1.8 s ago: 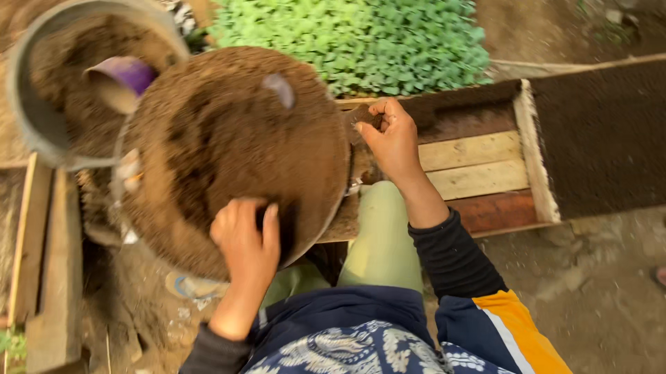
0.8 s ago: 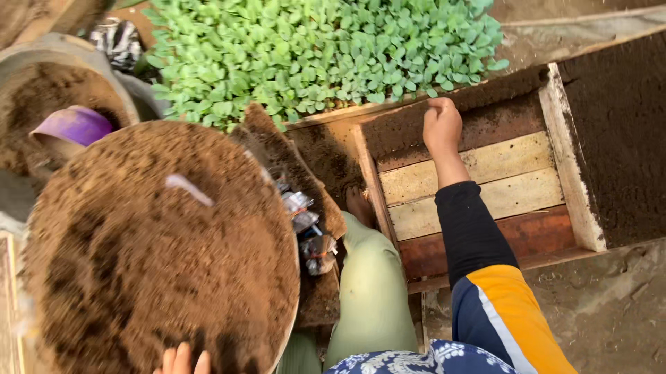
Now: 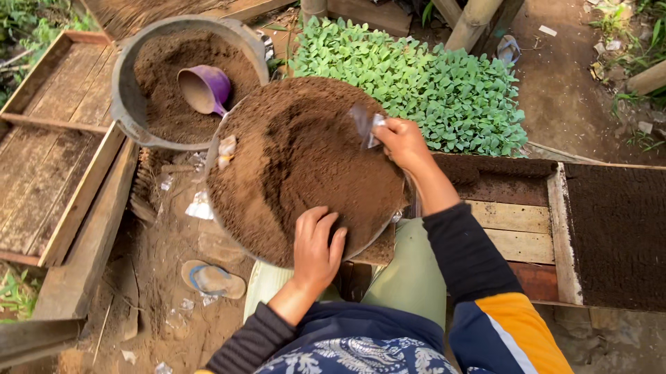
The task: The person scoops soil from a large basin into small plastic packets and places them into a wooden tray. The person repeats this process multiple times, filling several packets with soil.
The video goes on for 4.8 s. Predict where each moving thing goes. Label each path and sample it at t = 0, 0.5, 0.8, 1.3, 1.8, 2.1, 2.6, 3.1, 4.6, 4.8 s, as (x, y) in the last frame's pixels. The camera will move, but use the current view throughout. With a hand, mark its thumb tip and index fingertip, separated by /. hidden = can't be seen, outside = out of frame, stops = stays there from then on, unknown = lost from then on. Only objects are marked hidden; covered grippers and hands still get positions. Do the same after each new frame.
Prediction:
small plastic soil packet: (373, 130) (346, 194) (333, 195) (298, 190) (291, 188) (313, 201) (331, 191) (329, 194) (320, 182) (369, 175)
left hand: (343, 235)/(337, 218) (341, 199)/(339, 208) (325, 190)/(341, 197) (289, 189)/(295, 183) (267, 184)/(278, 178) (304, 193)/(310, 193) (325, 197)/(326, 186) (317, 183)/(322, 172) (280, 166)/(309, 173) (314, 175)/(323, 187)
right hand: (374, 136)/(375, 141) (357, 190)/(357, 185) (338, 211)/(335, 192) (292, 240)/(292, 220) (310, 191)/(310, 178) (327, 136)/(332, 135) (335, 169)/(333, 147) (338, 200)/(333, 199) (318, 187)/(335, 168) (380, 180)/(388, 166)

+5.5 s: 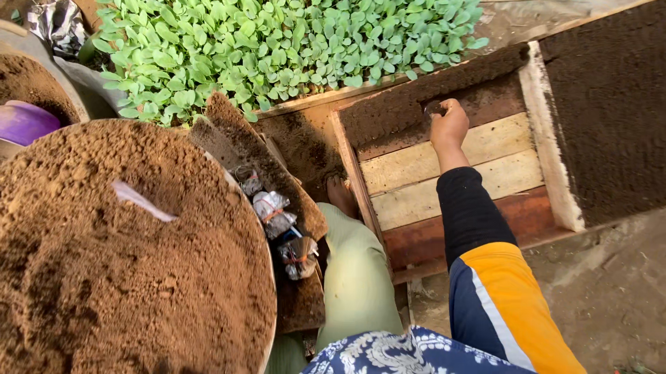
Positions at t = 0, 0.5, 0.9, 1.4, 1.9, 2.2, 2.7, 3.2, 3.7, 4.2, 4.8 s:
small plastic soil packet: hidden hidden hidden (109, 364) outside outside outside outside outside outside outside
right hand: (433, 121)/(438, 114) (398, 94)/(398, 84) (123, 199)/(137, 186) (126, 354)/(133, 348) outside outside outside/(154, 373) outside/(89, 358) outside outside outside/(149, 358)

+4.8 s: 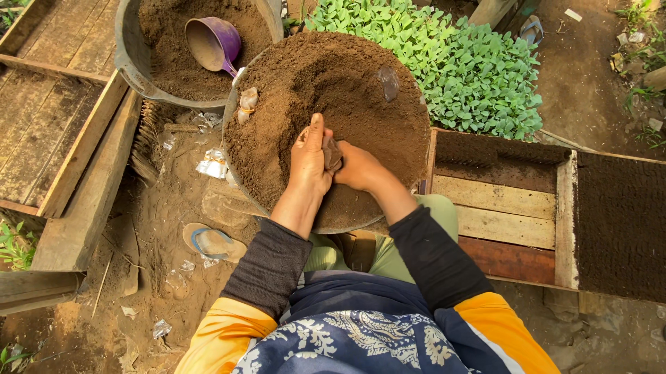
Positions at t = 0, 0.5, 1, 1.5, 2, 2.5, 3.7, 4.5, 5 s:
small plastic soil packet: (331, 155) (342, 158) (348, 147) (499, 153) (504, 161) hidden hidden hidden hidden
small plastic soil packet: hidden hidden hidden hidden hidden hidden (359, 163) (344, 155) (321, 144)
small plastic soil packet: (388, 82) (388, 82) (388, 82) (388, 82) (388, 82) (388, 82) (387, 144) (379, 156) (389, 144)
left hand: (315, 115)/(327, 137) (312, 134)/(332, 151) (306, 134)/(341, 138) (368, 211)/(354, 187) unknown
right hand: (328, 181)/(337, 161) (362, 109)/(377, 96) (350, 151)/(363, 134) (495, 153)/(504, 154) (499, 165)/(501, 162) (498, 116)/(503, 110) (397, 146)/(398, 141) (363, 142)/(358, 134) (334, 146)/(332, 135)

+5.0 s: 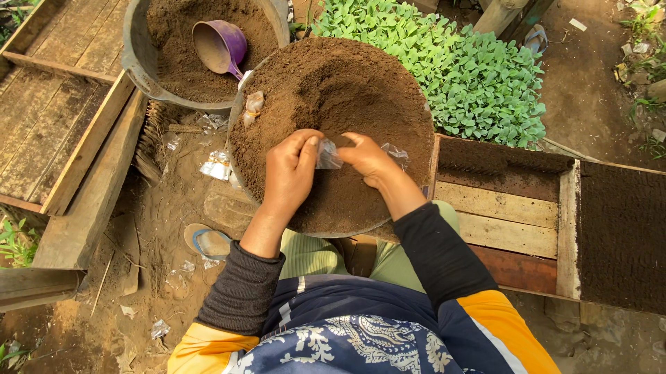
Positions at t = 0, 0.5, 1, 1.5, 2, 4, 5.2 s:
small plastic soil packet: (328, 155) (356, 164) (359, 159) (338, 156) (345, 165) hidden hidden
small plastic soil packet: (395, 155) (395, 155) (395, 155) (395, 155) (395, 155) (395, 155) (359, 174)
left hand: (312, 143)/(324, 140) (350, 169)/(348, 150) (352, 167)/(368, 148) (318, 126)/(338, 148) (308, 142)/(345, 154) (346, 234)/(350, 210) (353, 182)/(350, 191)
right hand: (339, 156)/(338, 144) (372, 124)/(381, 110) (373, 185)/(362, 178) (347, 189)/(359, 182) (367, 121)/(376, 109) (522, 144)/(524, 138) (366, 173)/(364, 162)

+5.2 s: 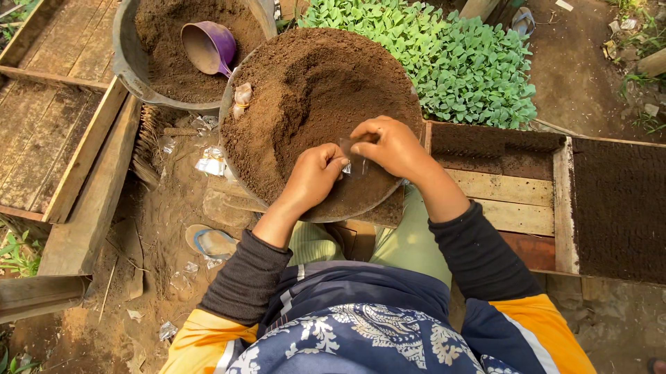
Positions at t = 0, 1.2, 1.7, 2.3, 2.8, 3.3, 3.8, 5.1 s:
small plastic soil packet: (353, 157) (315, 151) (341, 148) (347, 145) (333, 149) (325, 147) (338, 144) (508, 156)
left hand: (346, 163)/(344, 172) (294, 141)/(294, 125) (331, 153)/(337, 148) (342, 159)/(352, 145) (315, 122)/(334, 136) (305, 115)/(320, 133) (299, 119)/(329, 133) unknown
right hand: (358, 153)/(356, 143) (324, 159)/(320, 145) (355, 89)/(378, 90) (367, 143)/(355, 132) (348, 159)/(342, 135) (332, 155)/(332, 128) (337, 102)/(350, 86) (505, 158)/(506, 154)

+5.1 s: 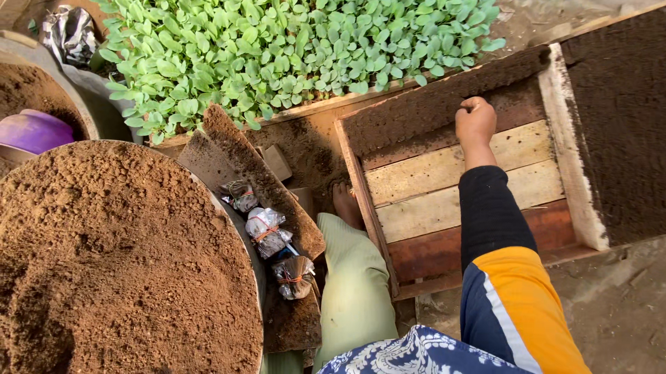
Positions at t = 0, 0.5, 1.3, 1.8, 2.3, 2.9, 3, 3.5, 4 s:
right hand: (460, 118)/(459, 112) (348, 89)/(341, 74) outside (87, 315)/(112, 287) outside outside outside outside/(7, 314) outside/(28, 363)

